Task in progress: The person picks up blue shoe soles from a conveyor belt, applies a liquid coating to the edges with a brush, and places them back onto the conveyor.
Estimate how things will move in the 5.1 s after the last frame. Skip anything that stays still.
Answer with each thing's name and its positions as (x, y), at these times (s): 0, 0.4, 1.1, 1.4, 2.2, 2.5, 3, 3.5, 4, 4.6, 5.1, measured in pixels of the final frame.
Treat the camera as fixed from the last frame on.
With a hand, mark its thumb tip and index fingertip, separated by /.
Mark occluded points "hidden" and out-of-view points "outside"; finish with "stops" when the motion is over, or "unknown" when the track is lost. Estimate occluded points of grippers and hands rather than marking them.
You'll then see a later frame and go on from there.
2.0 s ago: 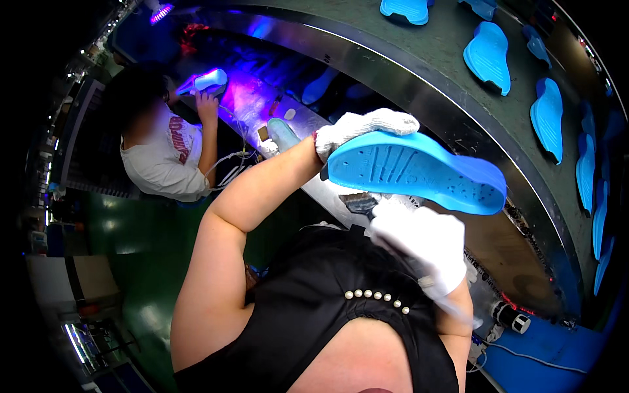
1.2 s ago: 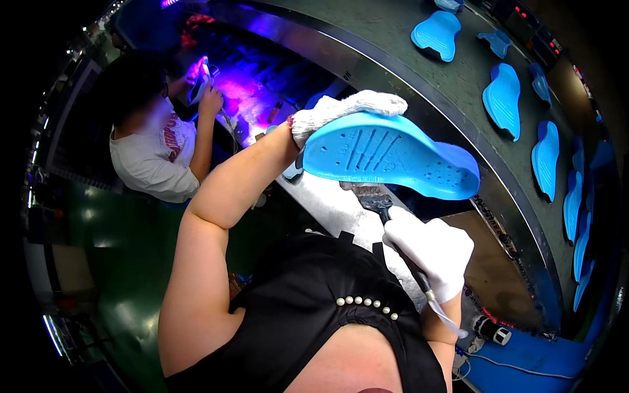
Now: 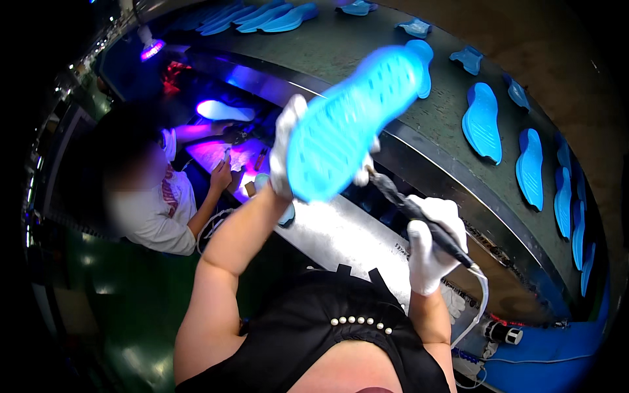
black coating brush with hose: (418, 216) (448, 245) (465, 275) (444, 262) (410, 234) (432, 235) (439, 219) (364, 210) (400, 186) (363, 211) (330, 245)
blue shoe sole: (352, 120) (341, 45) stops
blue shoe sole: hidden hidden hidden hidden (272, 36) (300, 35) (278, 97) (337, 140) (357, 159) (348, 146) (366, 181)
left hand: (301, 93)/(371, 114) (428, 83)/(413, 60) (483, 141)/(489, 125) (356, 64)/(366, 51) (269, 33)/(267, 33) (285, 50)/(283, 49) (248, 96)/(304, 104) (292, 147)/(355, 158) (309, 154)/(365, 167) (310, 128)/(371, 150) (352, 145)/(360, 165)
right hand: (399, 224)/(414, 210) (440, 247)/(446, 237) (459, 277)/(470, 268) (439, 265)/(450, 257) (402, 233)/(414, 227) (429, 230)/(434, 228) (443, 218)/(443, 214) (356, 196)/(363, 187) (369, 194)/(378, 180) (342, 219)/(346, 206) (326, 241)/(320, 227)

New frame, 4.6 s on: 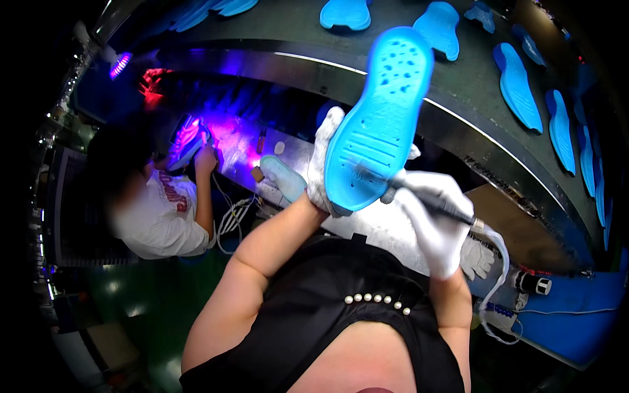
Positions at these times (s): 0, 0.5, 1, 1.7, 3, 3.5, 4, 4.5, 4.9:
black coating brush with hose: (413, 194) (381, 236) (398, 227) (420, 206) (429, 204) (453, 199) (451, 165) (439, 173) (411, 165)
blue shoe sole: (379, 120) (403, 156) (396, 152) (378, 126) hidden hidden hidden hidden hidden
blue shoe sole: hidden hidden hidden hidden (245, 6) (285, 36) (313, 74) (369, 116) (374, 130)
left hand: (332, 105)/(404, 121) (382, 118)/(393, 138) (387, 119)/(391, 115) (355, 83)/(373, 92) (243, 12)/(238, 13) (234, 71)/(243, 53) (268, 86)/(347, 97) (313, 136)/(385, 136) (306, 140)/(373, 137)
right hand: (390, 205)/(394, 191) (374, 232)/(368, 219) (396, 225)/(388, 212) (400, 211)/(400, 196) (421, 205)/(432, 195) (449, 195)/(454, 190) (458, 161)/(456, 156) (395, 169)/(406, 154) (380, 172)/(385, 157)

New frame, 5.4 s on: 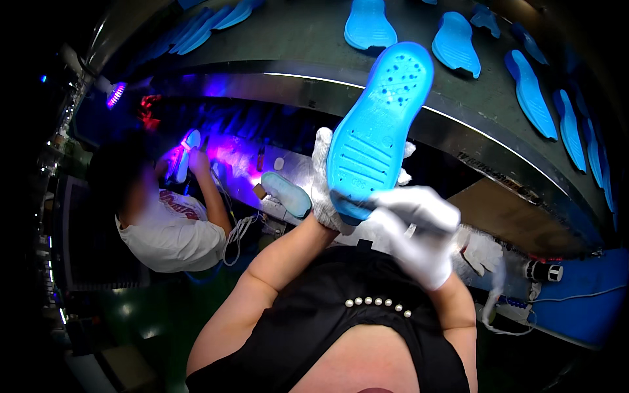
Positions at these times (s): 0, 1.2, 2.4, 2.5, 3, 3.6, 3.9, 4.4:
black coating brush with hose: (393, 221) (389, 228) (451, 189) (455, 195) (428, 195) (423, 182) (447, 183) (436, 167)
blue shoe sole: (378, 128) (381, 155) (291, 24) stops
blue shoe sole: hidden hidden hidden hidden hidden (196, 51) (240, 54) (266, 96)
left hand: (317, 126)/(397, 127) (369, 104)/(387, 121) (387, 76)/(384, 52) (417, 89)/(407, 59) (252, 43)/(246, 34) (231, 40)/(228, 36) (216, 83)/(216, 69) (240, 116)/(297, 100)
right hand: (377, 209)/(386, 194) (388, 221)/(377, 211) (438, 200)/(459, 181) (444, 202)/(462, 186) (419, 198)/(430, 186) (414, 184)/(421, 176) (450, 184)/(452, 179) (440, 162)/(440, 154)

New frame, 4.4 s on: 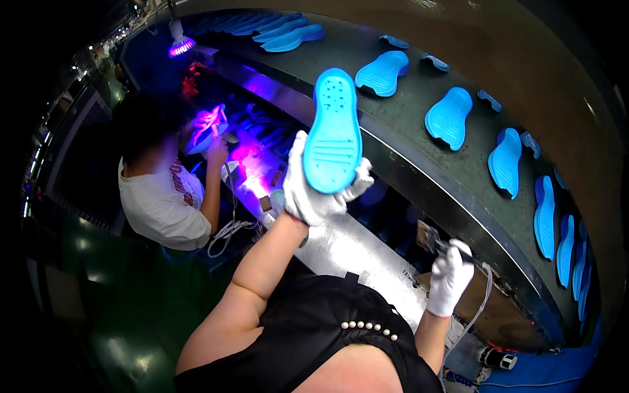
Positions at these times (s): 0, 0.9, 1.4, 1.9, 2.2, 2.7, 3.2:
black coating brush with hose: (447, 249) (431, 224) (391, 273) (384, 285) (389, 284) (406, 260) (420, 228)
blue shoe sole: (333, 131) (390, 190) (388, 180) (404, 213) (397, 214) (387, 196) (396, 175)
left hand: (300, 137)/(358, 148) (341, 197)/(395, 206) (345, 172)/(405, 188) (380, 186)/(382, 195) (384, 184)/(389, 186) (375, 166)/(383, 157) (352, 154)/(392, 171)
right hand: (453, 246)/(454, 239) (404, 231)/(408, 221) (382, 266)/(389, 253) (380, 278)/(374, 272) (385, 276)/(375, 267) (404, 266)/(396, 249) (400, 233)/(406, 220)

